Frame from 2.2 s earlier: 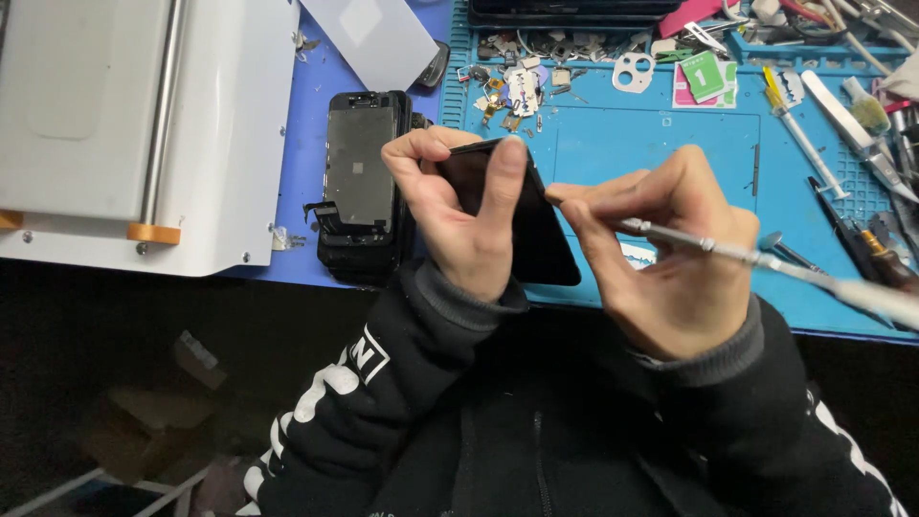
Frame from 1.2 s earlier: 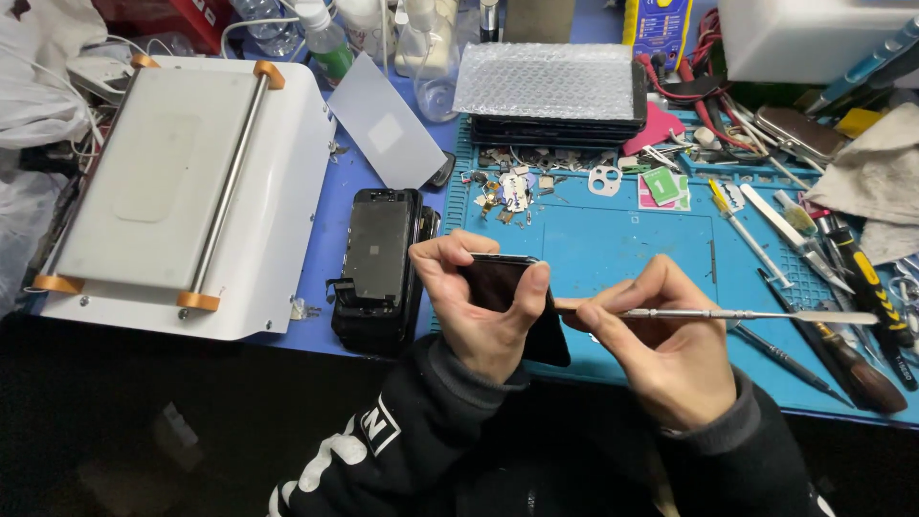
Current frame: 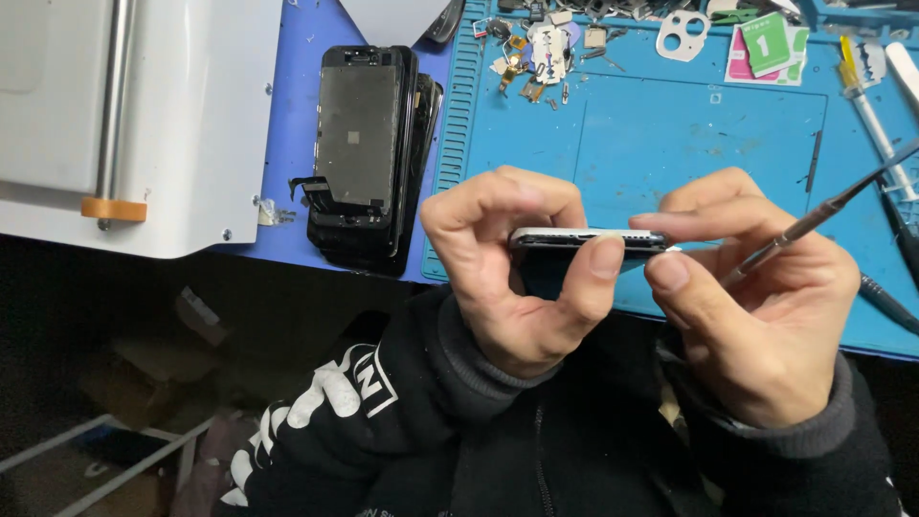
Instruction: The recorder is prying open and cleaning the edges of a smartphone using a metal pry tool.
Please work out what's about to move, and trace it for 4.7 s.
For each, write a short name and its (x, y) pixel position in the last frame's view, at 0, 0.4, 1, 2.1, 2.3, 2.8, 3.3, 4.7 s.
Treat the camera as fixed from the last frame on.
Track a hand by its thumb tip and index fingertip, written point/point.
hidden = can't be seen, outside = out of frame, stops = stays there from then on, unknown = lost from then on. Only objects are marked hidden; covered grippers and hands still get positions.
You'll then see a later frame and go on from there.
black smartphone: (582, 253) (586, 258) (584, 262) (581, 257) (591, 260) (598, 259) (596, 258) (553, 220)
metal pry tool: (811, 220) (804, 230) (812, 260) (827, 283) (828, 277) (839, 288) (838, 297) (783, 268)
left hand: (618, 239)/(528, 199) (640, 256)/(601, 241) (645, 266)/(597, 247) (629, 251)/(598, 242) (641, 260)/(604, 246) (664, 270)/(611, 254) (665, 264)/(604, 259) (474, 113)/(508, 125)
right hand: (661, 261)/(663, 229) (658, 276)/(662, 255) (651, 273)/(667, 261) (669, 267)/(674, 238) (677, 268)/(679, 250) (678, 265)/(685, 249) (678, 260)/(688, 260) (632, 280)/(625, 241)

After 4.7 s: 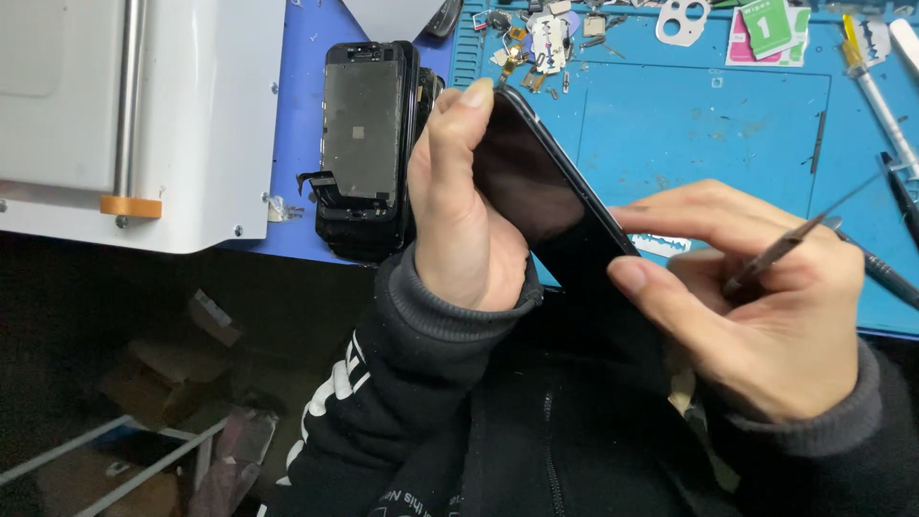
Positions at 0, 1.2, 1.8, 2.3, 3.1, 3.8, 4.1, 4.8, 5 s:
black smartphone: (553, 201) (571, 221) (546, 191) (560, 208) (578, 234) (590, 235) (593, 231) (602, 208) (599, 210)
metal pry tool: (790, 241) (795, 201) (797, 236) (845, 223) (848, 239) (864, 224) (887, 230) (906, 218) (911, 211)
left hand: (468, 93)/(504, 104) (562, 153)/(521, 174) (476, 93)/(476, 124) (519, 124)/(495, 157) (642, 224)/(590, 213) (652, 231)/(604, 216) (656, 222)/(606, 215) (654, 203)/(617, 206) (660, 204)/(620, 207)
right hand: (635, 260)/(627, 220) (625, 222)/(635, 217) (645, 246)/(633, 221) (656, 226)/(652, 188) (666, 237)/(663, 224) (675, 248)/(675, 235) (672, 243)/(676, 234) (695, 225)/(692, 169) (697, 226)/(694, 182)

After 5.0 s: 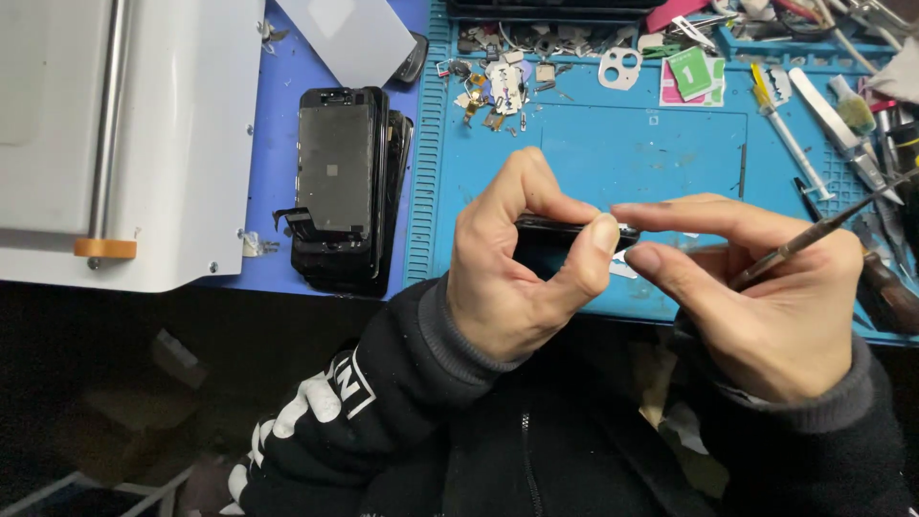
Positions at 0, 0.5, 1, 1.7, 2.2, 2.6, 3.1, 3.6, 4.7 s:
black smartphone: (563, 240) (571, 248) (583, 240) (602, 241) (583, 246) (576, 241) (563, 247) (564, 243) (566, 233)
metal pry tool: (811, 234) (813, 246) (801, 267) (808, 270) (793, 282) (778, 288) (755, 279) (752, 285) (782, 249)
left hand: (613, 232)/(580, 236) (619, 237)/(584, 237) (570, 242)/(573, 225) (532, 234)/(554, 228) (525, 249)/(544, 225) (529, 234)/(551, 214) (587, 242)/(594, 226) (582, 232)/(586, 221) (613, 225)/(590, 217)
right hand: (648, 253)/(642, 215) (644, 249)/(642, 230) (648, 242)/(648, 220) (663, 248)/(660, 222) (631, 240)/(631, 219) (638, 242)/(633, 217) (621, 251)/(622, 235) (626, 245)/(626, 215) (644, 238)/(634, 211)

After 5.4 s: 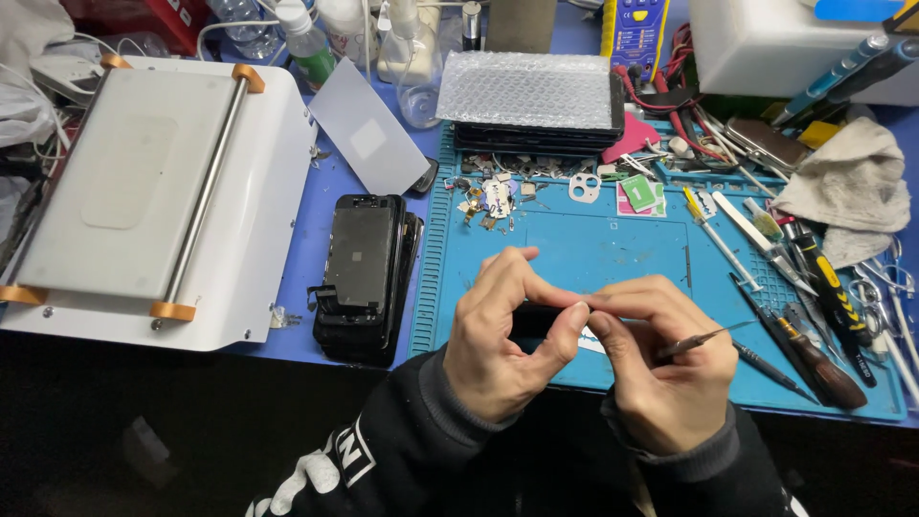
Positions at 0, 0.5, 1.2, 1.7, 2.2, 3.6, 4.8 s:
black smartphone: (546, 316) (537, 314) (564, 333) (585, 346) (648, 339) (583, 347) (568, 324)
metal pry tool: (695, 342) (701, 335) (717, 357) (717, 369) (813, 376) (697, 367) (706, 373)
left hand: (582, 310)/(564, 301) (575, 307)/(558, 289) (534, 334)/(540, 319) (527, 342)/(546, 330) (615, 348)/(619, 313) (570, 348)/(566, 329) (544, 329)/(557, 307)
right hand: (592, 317)/(592, 312) (597, 307)/(596, 299) (615, 345)/(614, 315) (640, 356)/(645, 337) (716, 342)/(721, 328) (601, 350)/(602, 337) (595, 330)/(601, 310)

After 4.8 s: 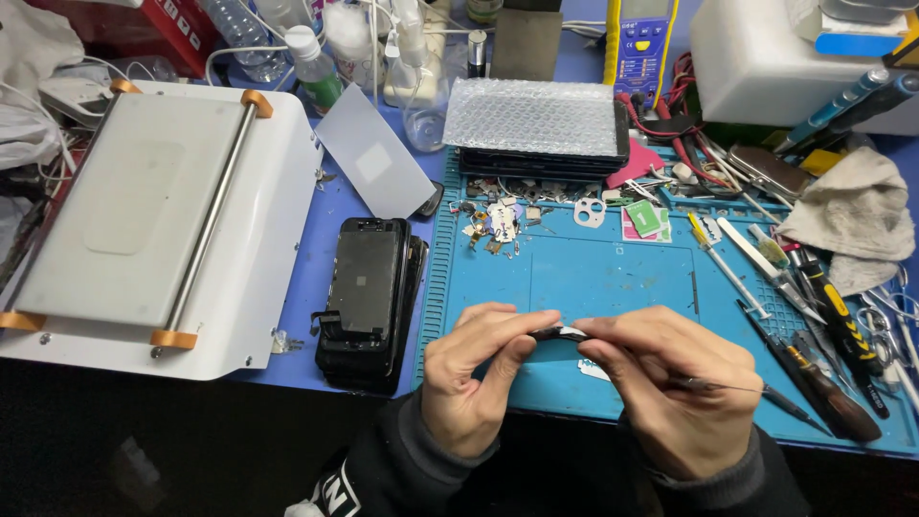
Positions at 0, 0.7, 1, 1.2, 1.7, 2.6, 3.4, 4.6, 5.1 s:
black smartphone: (560, 333) (560, 338) (558, 340) (552, 343) (555, 338) (542, 332) (516, 342) (570, 330) (617, 315)
metal pry tool: (701, 383) (689, 374) (698, 370) (693, 375) (707, 361) (683, 380) (667, 411) (726, 370) (777, 362)
left hand: (535, 339)/(549, 316) (544, 338)/(545, 321) (551, 334)/(544, 327) (548, 341)/(538, 334) (523, 339)/(523, 319) (512, 331)/(527, 317) (558, 346)/(535, 338) (517, 365)/(505, 326) unknown
right hand: (588, 339)/(594, 318) (579, 346)/(584, 324) (581, 342)/(586, 323) (577, 344)/(582, 326) (602, 347)/(588, 323) (589, 339)/(581, 311) (575, 353)/(573, 331) (611, 345)/(616, 322) (661, 331)/(668, 313)

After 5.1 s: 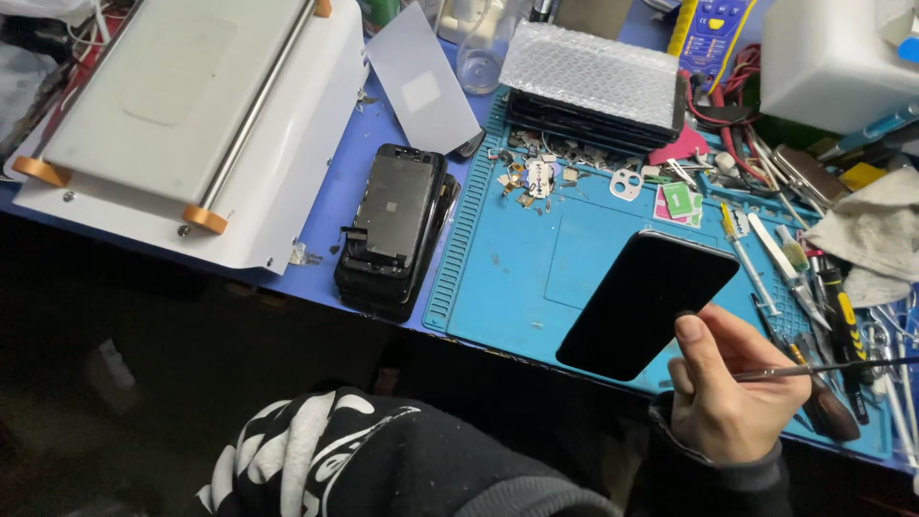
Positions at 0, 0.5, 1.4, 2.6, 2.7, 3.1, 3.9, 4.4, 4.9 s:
black smartphone: (646, 304) (629, 306) (550, 308) (559, 319) (559, 319) (546, 321) (542, 322) (541, 298) (564, 330)
metal pry tool: (804, 371) (803, 363) (681, 363) (672, 360) (672, 360) (667, 369) (657, 371) (658, 365) (726, 445)
right hand: (690, 326)/(699, 310) (673, 326)/(686, 312) (587, 343)/(590, 320) (588, 349)/(589, 327) (588, 350)/(589, 328) (581, 353)/(584, 329) (578, 360)/(577, 338) (572, 365)/(571, 333) (594, 426)/(614, 365)

